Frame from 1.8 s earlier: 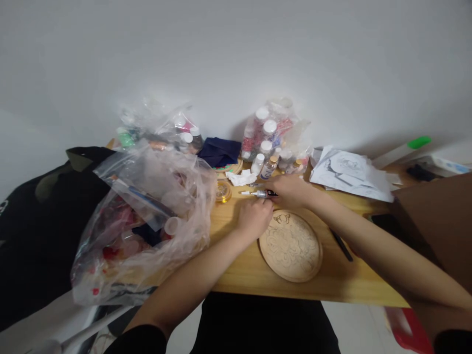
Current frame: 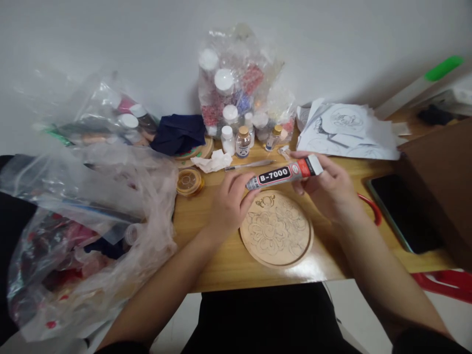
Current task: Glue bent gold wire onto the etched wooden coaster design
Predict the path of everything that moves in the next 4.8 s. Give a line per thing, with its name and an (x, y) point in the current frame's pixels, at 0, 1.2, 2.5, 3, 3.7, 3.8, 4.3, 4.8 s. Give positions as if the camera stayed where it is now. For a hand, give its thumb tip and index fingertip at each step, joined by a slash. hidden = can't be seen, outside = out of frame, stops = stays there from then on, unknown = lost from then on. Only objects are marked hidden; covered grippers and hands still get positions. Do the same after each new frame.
B-7000 glue tube: (283, 174) (312, 174) (302, 198) (301, 199) (306, 201) stops
left hand: (258, 189)/(256, 177) (256, 190)/(256, 190) (258, 192)/(256, 193) stops
right hand: (310, 170)/(290, 159) (334, 144)/(311, 167) (325, 174)/(308, 192) (327, 175)/(309, 195) (336, 178)/(315, 196) (336, 177)/(313, 196) (337, 178)/(309, 195) (337, 178)/(309, 197)

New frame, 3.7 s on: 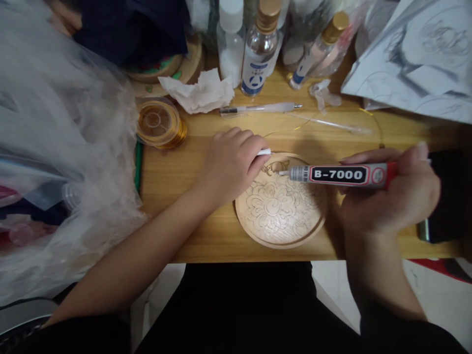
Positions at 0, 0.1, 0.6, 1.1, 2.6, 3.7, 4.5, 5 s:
right hand: (419, 142)/(361, 170) (419, 142)/(359, 169) (419, 144)/(354, 167) (421, 143)/(351, 170) (420, 152)/(348, 172) (422, 152)/(343, 172) (422, 151)/(342, 172) (447, 147)/(341, 170)

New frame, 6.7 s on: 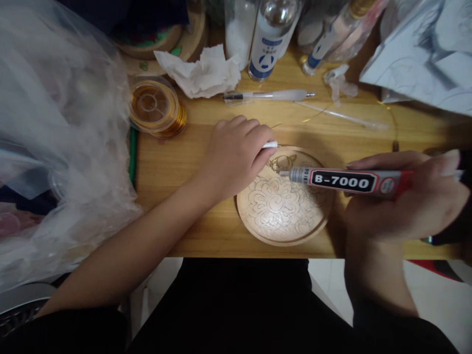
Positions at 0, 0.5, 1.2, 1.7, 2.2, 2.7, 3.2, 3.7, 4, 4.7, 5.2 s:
B-7000 glue tube: (349, 182) (351, 182) (349, 181) (349, 181) (349, 181) (353, 181) (361, 180) (355, 181) stops
right hand: (448, 151)/(355, 168) (450, 154)/(357, 170) (456, 152)/(356, 174) outside/(353, 171) (463, 148)/(354, 172) (460, 150)/(361, 173) (468, 155)/(365, 167) (457, 151)/(362, 168) (456, 150)/(363, 170) (461, 151)/(364, 167) (469, 148)/(365, 168)

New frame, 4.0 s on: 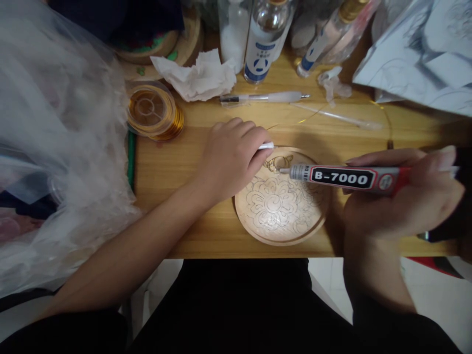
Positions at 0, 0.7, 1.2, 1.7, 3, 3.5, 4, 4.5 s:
right hand: (445, 149)/(357, 170) (450, 150)/(358, 167) (457, 146)/(358, 167) (455, 150)/(357, 169) (456, 149)/(361, 167) (453, 150)/(360, 166) (452, 149)/(360, 165) (445, 149)/(359, 169)

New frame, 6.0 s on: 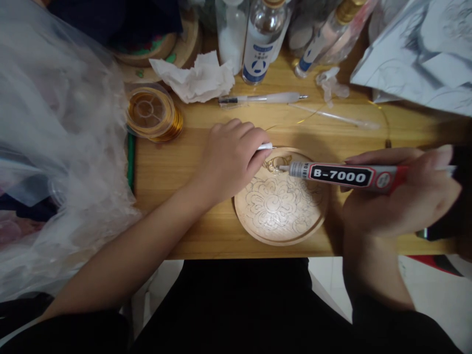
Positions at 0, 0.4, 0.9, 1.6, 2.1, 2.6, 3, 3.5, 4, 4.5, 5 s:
B-7000 glue tube: (344, 176) (350, 177) (352, 177) (355, 179) (354, 181) (355, 183) (352, 182) (350, 182) (349, 181) (348, 184) (356, 179)
right hand: (446, 147)/(355, 166) (450, 148)/(356, 172) (455, 149)/(359, 164) (452, 156)/(361, 169) (453, 157)/(362, 171) outside/(358, 171) (448, 159)/(356, 173) (447, 154)/(361, 176) (444, 152)/(360, 171) (447, 151)/(353, 174) (457, 146)/(369, 169)

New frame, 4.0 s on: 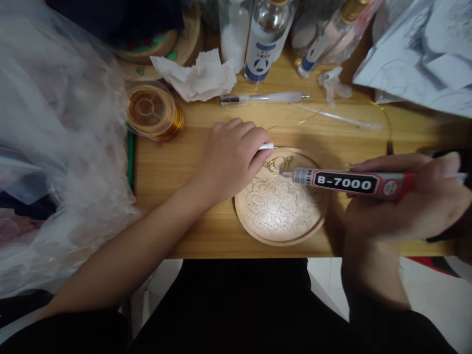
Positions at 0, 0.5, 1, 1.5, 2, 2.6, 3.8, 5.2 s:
B-7000 glue tube: (351, 183) (350, 185) (358, 180) (413, 162) hidden hidden outside hidden
small white glue cap: (266, 147) (266, 147) (266, 146) (288, 144) hidden hidden hidden hidden
left hand: (269, 148)/(263, 151) (270, 149)/(264, 151) (269, 149)/(265, 150) (299, 150)/(297, 148) unknown
right hand: (448, 155)/(363, 172) (450, 153)/(354, 175) (460, 149)/(371, 171) outside/(434, 148) unknown

